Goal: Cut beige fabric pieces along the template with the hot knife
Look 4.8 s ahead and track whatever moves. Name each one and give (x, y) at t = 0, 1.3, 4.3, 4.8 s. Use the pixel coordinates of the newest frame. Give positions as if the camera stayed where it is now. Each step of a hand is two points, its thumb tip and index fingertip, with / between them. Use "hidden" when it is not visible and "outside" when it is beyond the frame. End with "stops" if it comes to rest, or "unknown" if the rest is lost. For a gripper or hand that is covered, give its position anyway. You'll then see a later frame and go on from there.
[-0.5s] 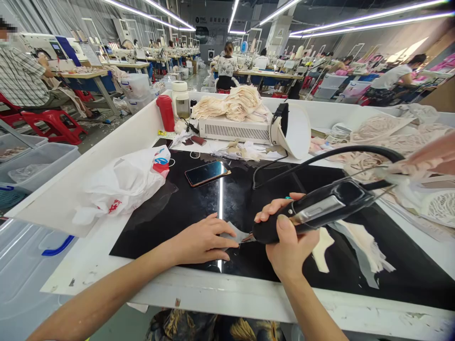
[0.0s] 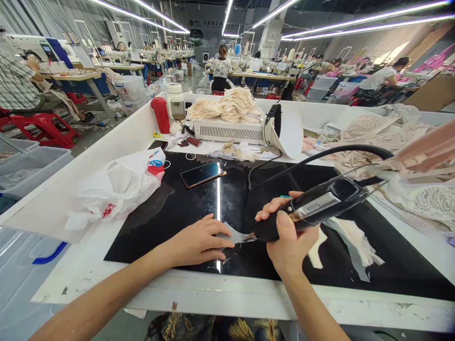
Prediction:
black hot knife: (310, 207) (350, 197) stops
black smartphone: (201, 174) (201, 174) (205, 136) (203, 137)
sheer grey mesh piece: (236, 235) (224, 238) hidden hidden
left hand: (227, 261)/(236, 250) (218, 234)/(221, 231) (205, 137)/(198, 133) (208, 191)/(212, 185)
right hand: (274, 208)/(290, 197) (308, 226)/(338, 226) unknown

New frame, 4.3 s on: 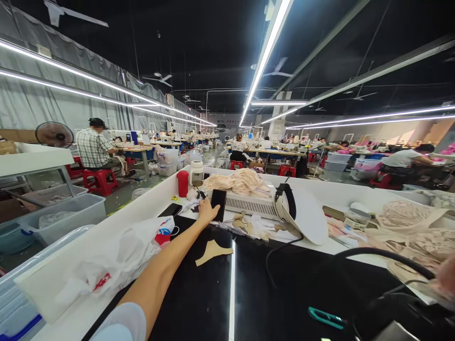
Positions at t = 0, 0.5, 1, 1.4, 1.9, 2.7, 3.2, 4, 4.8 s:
beige T-shaped template piece: (213, 251) (220, 252) (216, 267) (212, 262) stops
sheer grey mesh piece: hidden hidden outside (202, 312) (213, 263) (213, 262) (213, 262) (217, 260) hidden
left hand: (218, 206)/(213, 201) (213, 274)/(219, 266) (206, 278)/(215, 275) (205, 307)/(203, 310) (207, 259)/(208, 255) (209, 260)/(208, 261) (208, 259)/(207, 260) (207, 254)/(208, 253) outside

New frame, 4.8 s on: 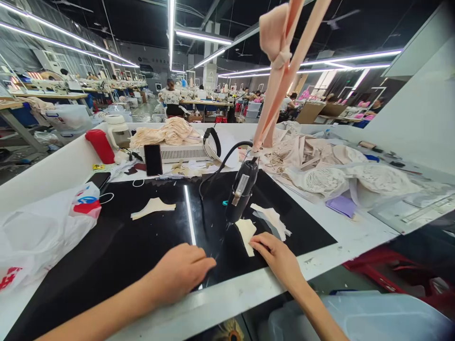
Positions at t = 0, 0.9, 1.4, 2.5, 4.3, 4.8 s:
sheer grey mesh piece: hidden hidden hidden (251, 243) (157, 308) (149, 299)
left hand: (208, 265)/(213, 266) (241, 262)/(245, 248) (242, 265)/(251, 252) (249, 256)/(247, 255) (173, 270)/(186, 269) (158, 279)/(160, 277)
right hand: (251, 241)/(250, 248) (255, 239)/(254, 250) (254, 240)/(255, 253) (252, 238)/(256, 253) (199, 279)/(192, 289) (185, 275)/(185, 264)

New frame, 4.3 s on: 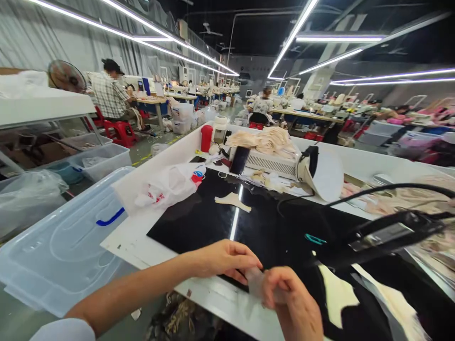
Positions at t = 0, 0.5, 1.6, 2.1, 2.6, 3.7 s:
sheer grey mesh piece: (259, 284) (238, 271) (244, 255) stops
sheer grey mesh piece: hidden hidden hidden hidden (392, 310) (293, 325)
left hand: (261, 264)/(262, 270) (240, 259)/(235, 258) (235, 226)/(231, 225) (231, 228)/(228, 224) (234, 228)/(230, 225) (265, 290)/(271, 268)
right hand: (296, 293)/(270, 293) (257, 274)/(252, 264) (334, 291)/(324, 289) (396, 330)/(398, 336) (415, 340)/outside (315, 317)/(313, 325)

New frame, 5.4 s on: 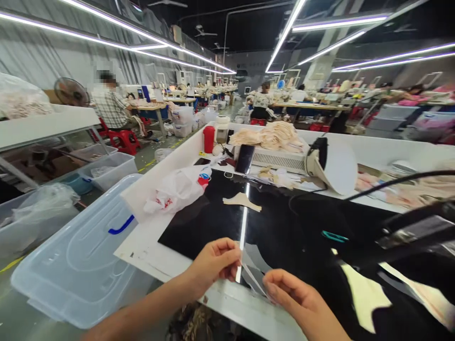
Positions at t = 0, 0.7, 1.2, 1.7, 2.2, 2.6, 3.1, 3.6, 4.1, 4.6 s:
sheer grey mesh piece: (252, 277) (254, 271) (246, 270) (252, 289) (255, 285) (261, 276) (260, 262) (256, 260) stops
left hand: (249, 253)/(238, 260) (240, 248)/(225, 256) (242, 246)/(232, 253) (246, 265)/(240, 267) (251, 266)/(249, 266) (262, 269)/(251, 273) (255, 258)/(253, 255) (250, 255)/(245, 264) (248, 256)/(243, 266) (244, 259)/(242, 268)

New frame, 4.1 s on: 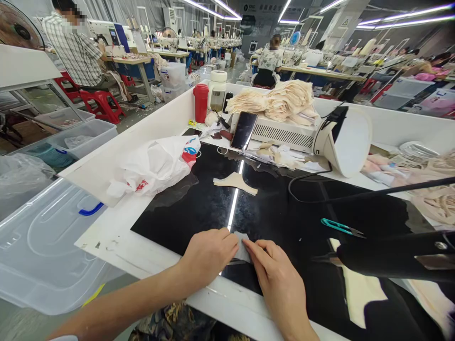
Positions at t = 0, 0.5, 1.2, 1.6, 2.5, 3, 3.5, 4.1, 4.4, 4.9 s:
black hot knife: (405, 256) (405, 256) (405, 256) (405, 256) (405, 256) (409, 247) (358, 227) (356, 220) (351, 218) (346, 215)
sheer grey mesh piece: (241, 247) (240, 247) (245, 248) (245, 249) (256, 260) stops
left hand: (234, 243)/(228, 253) (230, 245)/(227, 254) (239, 256)/(245, 252) (239, 254)/(244, 248) (258, 276)/(250, 254) stops

